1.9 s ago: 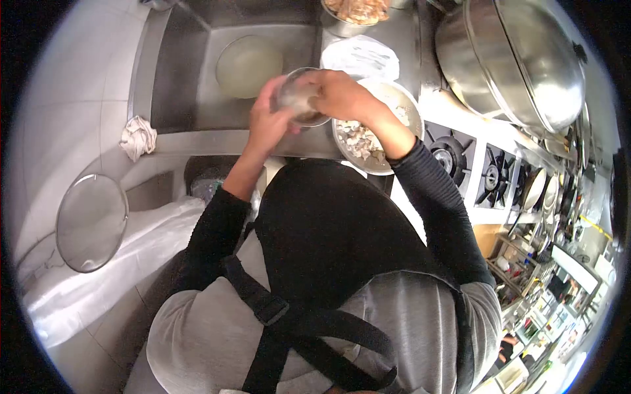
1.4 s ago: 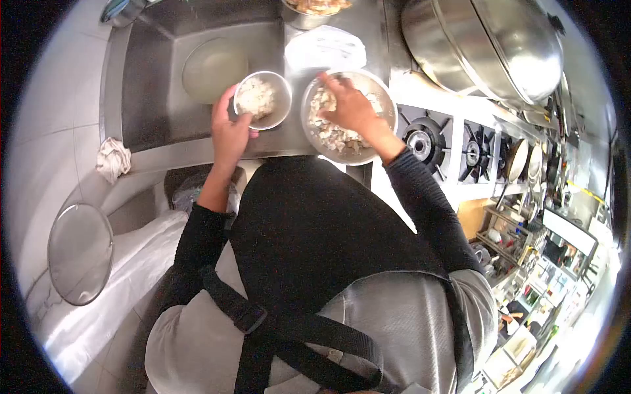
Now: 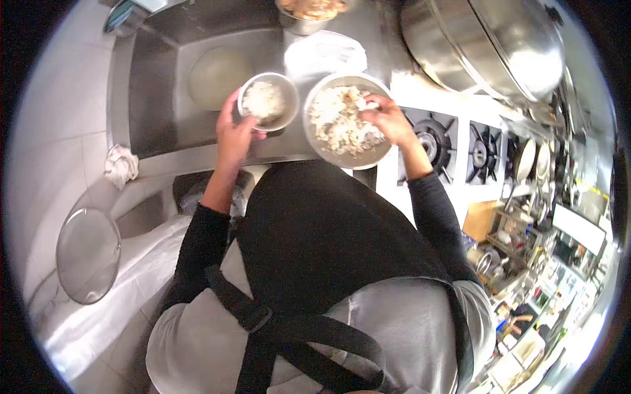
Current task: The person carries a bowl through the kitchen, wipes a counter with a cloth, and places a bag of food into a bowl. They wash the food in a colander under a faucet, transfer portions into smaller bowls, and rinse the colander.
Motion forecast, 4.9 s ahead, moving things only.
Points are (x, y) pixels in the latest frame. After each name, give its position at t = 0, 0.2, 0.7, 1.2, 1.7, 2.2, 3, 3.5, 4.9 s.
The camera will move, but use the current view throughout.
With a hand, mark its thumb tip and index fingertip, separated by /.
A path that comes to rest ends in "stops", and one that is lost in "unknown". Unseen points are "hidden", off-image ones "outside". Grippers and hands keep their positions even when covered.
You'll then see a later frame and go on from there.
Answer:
small steel bowl: (268, 101) (276, 102) (269, 105) (254, 100) (288, 103) (304, 98) stops
steel colander: (350, 121) (350, 121) (350, 121) (350, 121) (364, 125) (373, 130) (388, 90) (340, 79) (398, 78)
clear plastic bag: (325, 53) (325, 53) (325, 53) (325, 53) (325, 53) (325, 53) (378, 36) (344, 26) (364, 57)
left hand: (253, 118)/(245, 92) (257, 118)/(249, 91) (255, 119)/(245, 92) (238, 114)/(230, 90) (272, 111)/(273, 85) (285, 70)/(277, 61) (351, 58)/(353, 40) (309, 49)/(321, 28) (339, 64)/(336, 67)
right hand: (363, 117)/(362, 104) (352, 101)/(346, 84) (275, 101)/(271, 92) (370, 134)/(367, 131) (400, 144)/(407, 144) (411, 143)/(419, 145) (437, 102)/(435, 92) (392, 29)/(381, 35) (411, 51)/(410, 45)

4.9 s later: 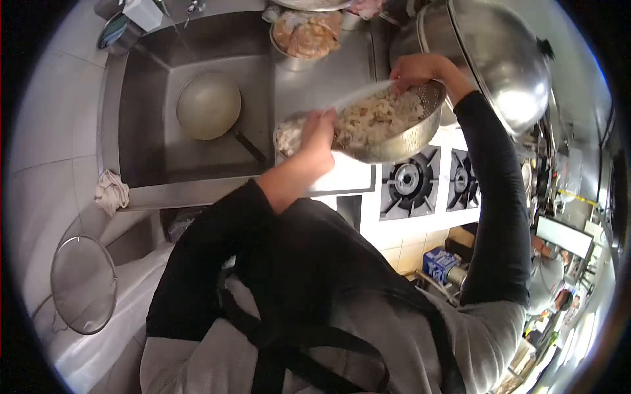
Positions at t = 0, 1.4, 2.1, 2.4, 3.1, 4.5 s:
small steel bowl: (291, 138) (309, 133) (369, 190) stops
steel colander: (386, 122) (359, 73) (349, 97) (341, 102) (330, 100) (329, 107)
clear plastic bag: (355, 100) (331, 71) (328, 138) (320, 115) (316, 111) (309, 124)
left hand: (331, 110)/(327, 110) (319, 85)/(323, 83) (328, 130)/(320, 130) (311, 91)/(302, 92) (328, 119)/(329, 116) (269, 107)/(267, 97)
right hand: (400, 95)/(400, 87) (321, 138)/(326, 147) (372, 123)/(387, 116) (376, 124)/(388, 91) (364, 126)/(370, 91) (370, 142)/(381, 105)

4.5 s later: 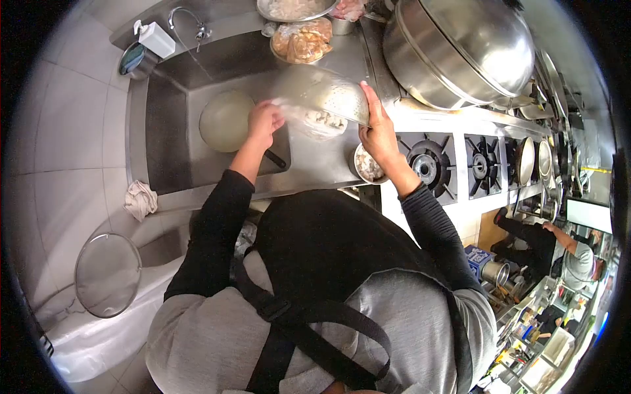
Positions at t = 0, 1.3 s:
steel colander: (325, 96) (328, 57)
left hand: (278, 108)/(276, 101) (370, 84)/(373, 81)
right hand: (368, 121)/(368, 85) (359, 95)/(368, 67)

